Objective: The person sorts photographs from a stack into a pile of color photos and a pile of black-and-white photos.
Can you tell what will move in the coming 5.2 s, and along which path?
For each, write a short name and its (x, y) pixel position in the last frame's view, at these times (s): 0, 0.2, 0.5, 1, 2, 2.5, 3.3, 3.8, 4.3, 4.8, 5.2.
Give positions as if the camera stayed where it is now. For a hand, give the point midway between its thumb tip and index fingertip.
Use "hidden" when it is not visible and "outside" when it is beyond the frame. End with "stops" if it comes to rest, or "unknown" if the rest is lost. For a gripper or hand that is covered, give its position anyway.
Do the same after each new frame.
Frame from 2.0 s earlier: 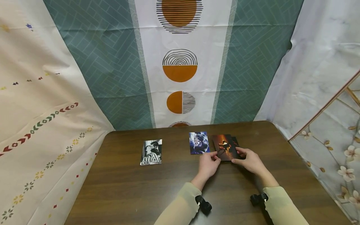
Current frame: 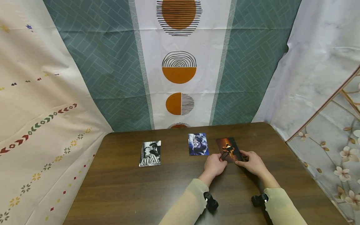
left hand: (222, 159) (222, 159) (222, 158) (216, 155) (189, 150) stops
right hand: (236, 157) (237, 157) (237, 157) (235, 154) (208, 150) (205, 149) (204, 149) stops

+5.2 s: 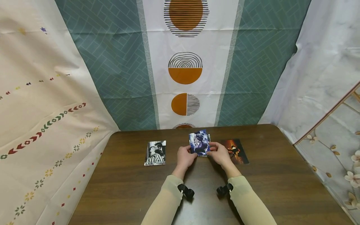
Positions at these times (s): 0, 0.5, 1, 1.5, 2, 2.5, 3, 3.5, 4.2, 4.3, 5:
blue and white color photo: (199, 143) (198, 143) (198, 143) (199, 144) (201, 145) (204, 146) (218, 148) (229, 149) (234, 151) stops
left hand: (192, 150) (190, 149) (188, 148) (189, 148) (191, 149) (194, 150) (209, 153) (220, 156) (227, 159) stops
right hand: (207, 149) (207, 149) (207, 147) (207, 148) (210, 149) (213, 150) (227, 152) (238, 153) (244, 154) stops

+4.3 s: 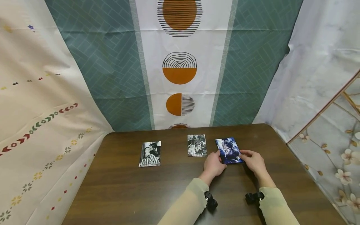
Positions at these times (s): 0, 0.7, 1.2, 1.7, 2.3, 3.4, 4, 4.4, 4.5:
left hand: (222, 158) (223, 161) (222, 160) (223, 158) (217, 157) (191, 153) (186, 151) stops
right hand: (239, 154) (239, 155) (239, 155) (240, 154) (235, 152) (212, 152) (206, 149) (203, 148) (203, 148)

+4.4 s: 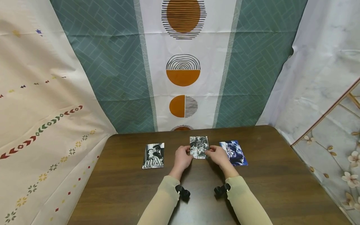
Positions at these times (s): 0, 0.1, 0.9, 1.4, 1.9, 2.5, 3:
black-and-white group photo: (199, 148) (199, 148) (198, 146) (198, 147) (190, 148) (157, 154) hidden
left hand: (189, 152) (189, 152) (188, 152) (188, 152) (180, 152) (147, 157) unknown
right hand: (206, 149) (206, 149) (206, 151) (206, 153) (198, 154) (165, 160) unknown

